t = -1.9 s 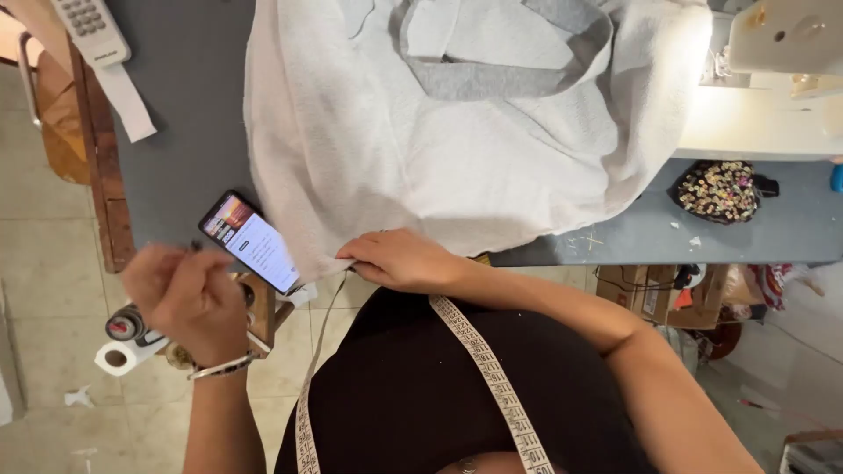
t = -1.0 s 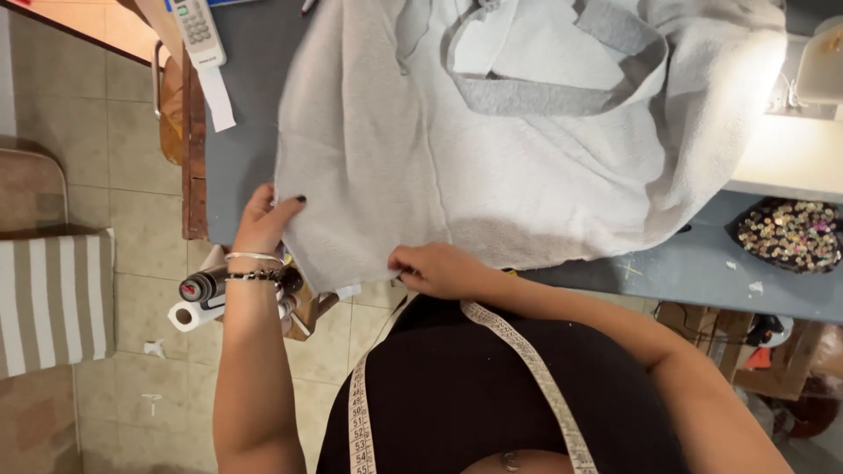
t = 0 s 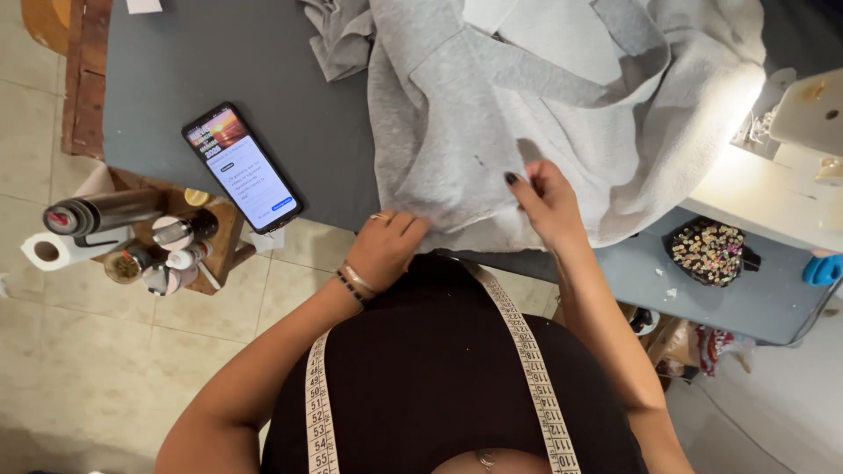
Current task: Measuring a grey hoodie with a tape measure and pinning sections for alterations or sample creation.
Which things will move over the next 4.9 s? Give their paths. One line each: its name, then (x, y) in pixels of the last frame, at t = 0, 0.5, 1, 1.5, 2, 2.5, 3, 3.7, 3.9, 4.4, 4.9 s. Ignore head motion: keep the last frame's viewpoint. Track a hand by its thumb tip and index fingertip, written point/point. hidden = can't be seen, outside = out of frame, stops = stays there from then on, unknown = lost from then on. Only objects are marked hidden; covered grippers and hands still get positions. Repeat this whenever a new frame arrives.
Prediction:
grey hoodie: (547, 112) (509, 106) (513, 113) (513, 120) (515, 102) (528, 60) (523, 79) (519, 102) (519, 100) (513, 110) (515, 107)
left hand: (415, 235)/(422, 226) (378, 218)/(370, 188) (420, 187)/(414, 185) (424, 203)/(427, 203) (441, 220)/(451, 207) (438, 247)/(449, 223) (439, 256)/(445, 239) (362, 207)/(352, 185) (363, 201)/(348, 197) (416, 185)/(422, 167) (407, 226)/(417, 220)
right hand: (512, 179)/(519, 179) (461, 226)/(467, 215) (460, 222)/(473, 226) (462, 222)/(473, 227) (461, 227)/(475, 224) (461, 126)/(471, 121) (473, 150)/(488, 145) (473, 207)/(498, 183) (465, 210)/(469, 203) (465, 216)/(464, 201) (462, 218)/(439, 215)

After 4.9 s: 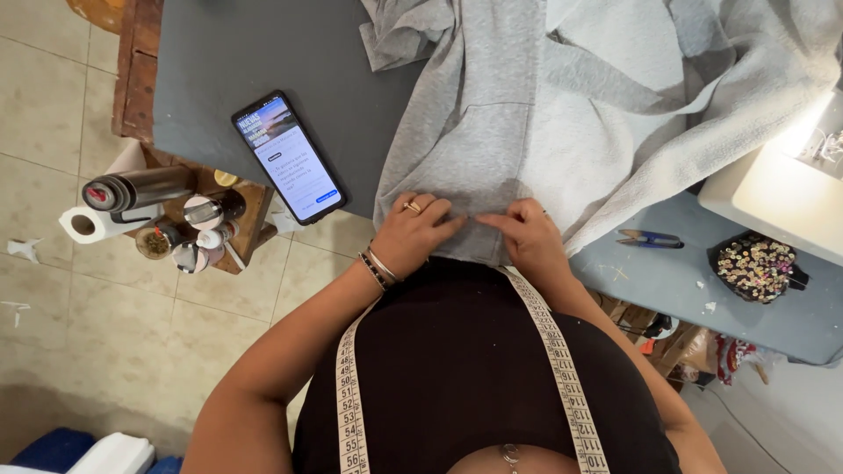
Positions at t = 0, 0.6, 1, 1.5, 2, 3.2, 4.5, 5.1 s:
grey hoodie: (573, 112) (572, 109) (570, 110) (568, 117) (565, 118) (561, 125) (532, 170) (532, 170)
white tape measure: (346, 388) (346, 388) (346, 388) (346, 388) (346, 388) (346, 388) (337, 365) (494, 348)
left hand: (450, 227)/(460, 221) (418, 218)/(425, 216) (469, 242)/(470, 233) (452, 259)/(466, 232) (384, 204)/(373, 174) (456, 217)/(459, 218) (372, 310)/(377, 309) (321, 314)/(322, 310)
right hand: (505, 222)/(482, 217) (516, 227)/(499, 223) (509, 214)/(532, 189) (493, 229)/(511, 226) (502, 228)/(511, 229) (498, 230)/(510, 232) (439, 298)/(414, 288) (515, 323)/(508, 321)

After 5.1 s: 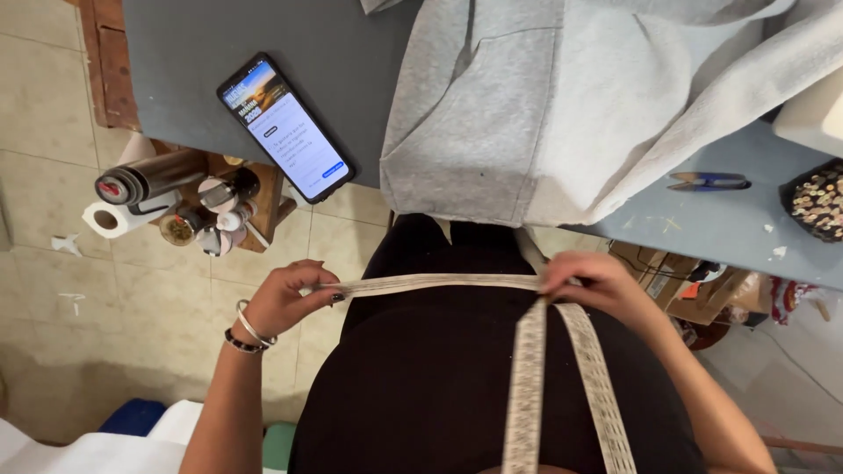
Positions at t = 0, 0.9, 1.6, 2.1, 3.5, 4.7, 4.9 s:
white tape measure: (527, 323) (491, 326) (494, 321) (495, 321) (501, 325) stops
left hand: (339, 296)/(339, 291) (487, 218)/(490, 208) (491, 190)/(486, 190) (492, 194)/(494, 189) (478, 210)/(490, 191) (474, 217)/(495, 185) (473, 217)/(497, 184)
right hand: (549, 294)/(540, 292) (491, 243)/(480, 243) (492, 232)/(483, 231) (492, 230)/(482, 229) (485, 236)/(477, 240) (488, 238)/(486, 234) (488, 238)/(486, 234)

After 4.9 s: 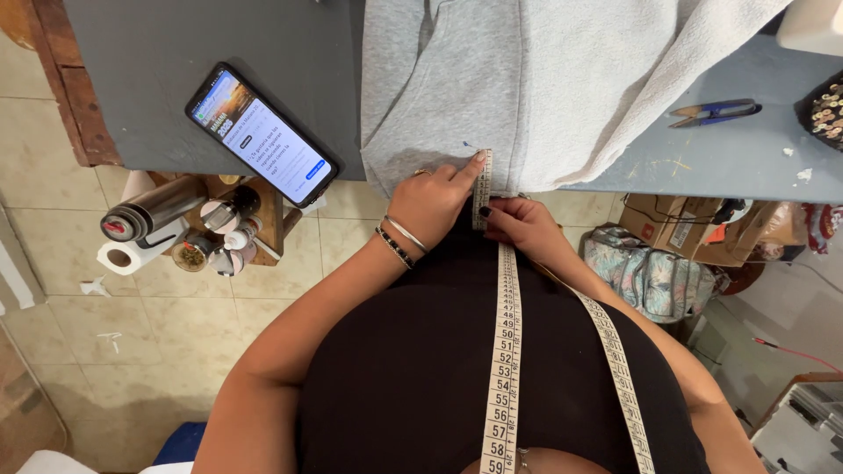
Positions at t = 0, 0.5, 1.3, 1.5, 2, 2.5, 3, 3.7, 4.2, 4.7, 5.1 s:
left hand: (465, 192)/(483, 153) (462, 191)/(483, 153) (466, 191)/(483, 154) (465, 192)/(482, 155) (469, 189)/(486, 160) (477, 187)/(490, 155) (474, 182)/(489, 150) (475, 180)/(491, 146) (476, 179)/(496, 145) (483, 179)/(495, 139) (485, 182)/(494, 139)

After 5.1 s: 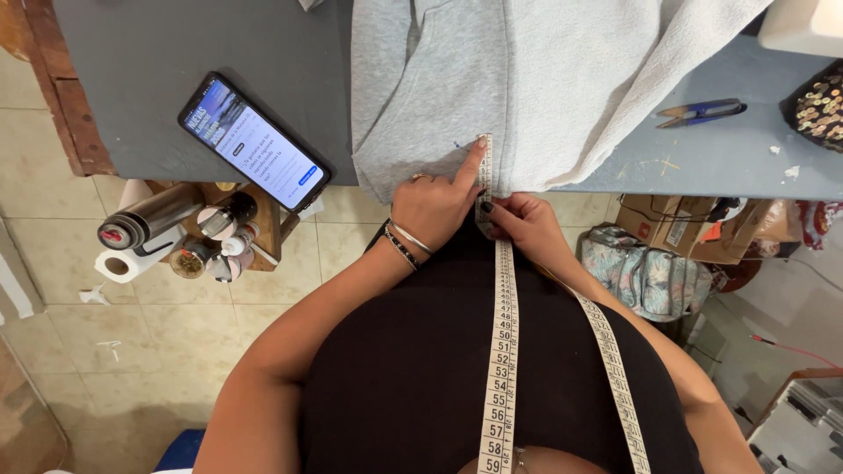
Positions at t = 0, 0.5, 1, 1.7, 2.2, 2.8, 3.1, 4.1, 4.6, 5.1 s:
grey hoodie: (522, 79) (522, 79) outside outside outside outside outside (526, 58) stops
white tape measure: (506, 303) (506, 291) (489, 288) (473, 264) (469, 272) (452, 258) (449, 258) (451, 295) (474, 298) (476, 303)
left hand: (476, 186)/(483, 143) (473, 191)/(480, 148) (464, 189)/(474, 151) (466, 186)/(480, 141) (462, 180)/(480, 137) (458, 186)/(481, 141) (460, 186)/(480, 143) (469, 191)/(475, 145) stops
right hand: (484, 206)/(486, 211) (493, 229)/(495, 225) outside outside outside outside outside (556, 114)/(559, 105) (503, 222)/(496, 204) (494, 219)/(488, 210)

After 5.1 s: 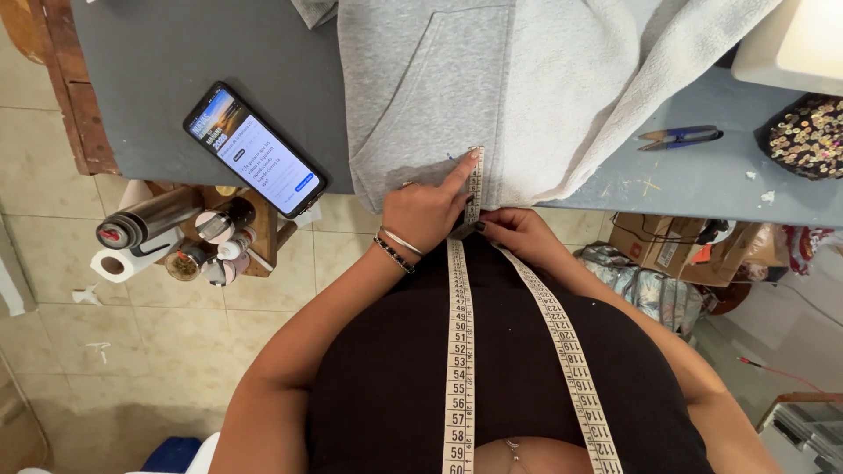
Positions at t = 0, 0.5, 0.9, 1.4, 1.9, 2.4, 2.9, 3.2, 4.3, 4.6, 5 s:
white tape measure: (461, 309) (459, 307) (460, 305) (461, 305) (460, 300) (456, 270) (456, 270) (457, 276) (462, 295) stops
right hand: (483, 228)/(477, 220) (483, 226)/(478, 219) (483, 228)/(479, 221) (484, 231)/(480, 222) (485, 224)/(481, 222) (484, 216)/(480, 227) (485, 215)/(477, 222) (487, 214)/(490, 227) (487, 219)/(486, 228) (498, 230)/(496, 221) (487, 168)/(485, 149)

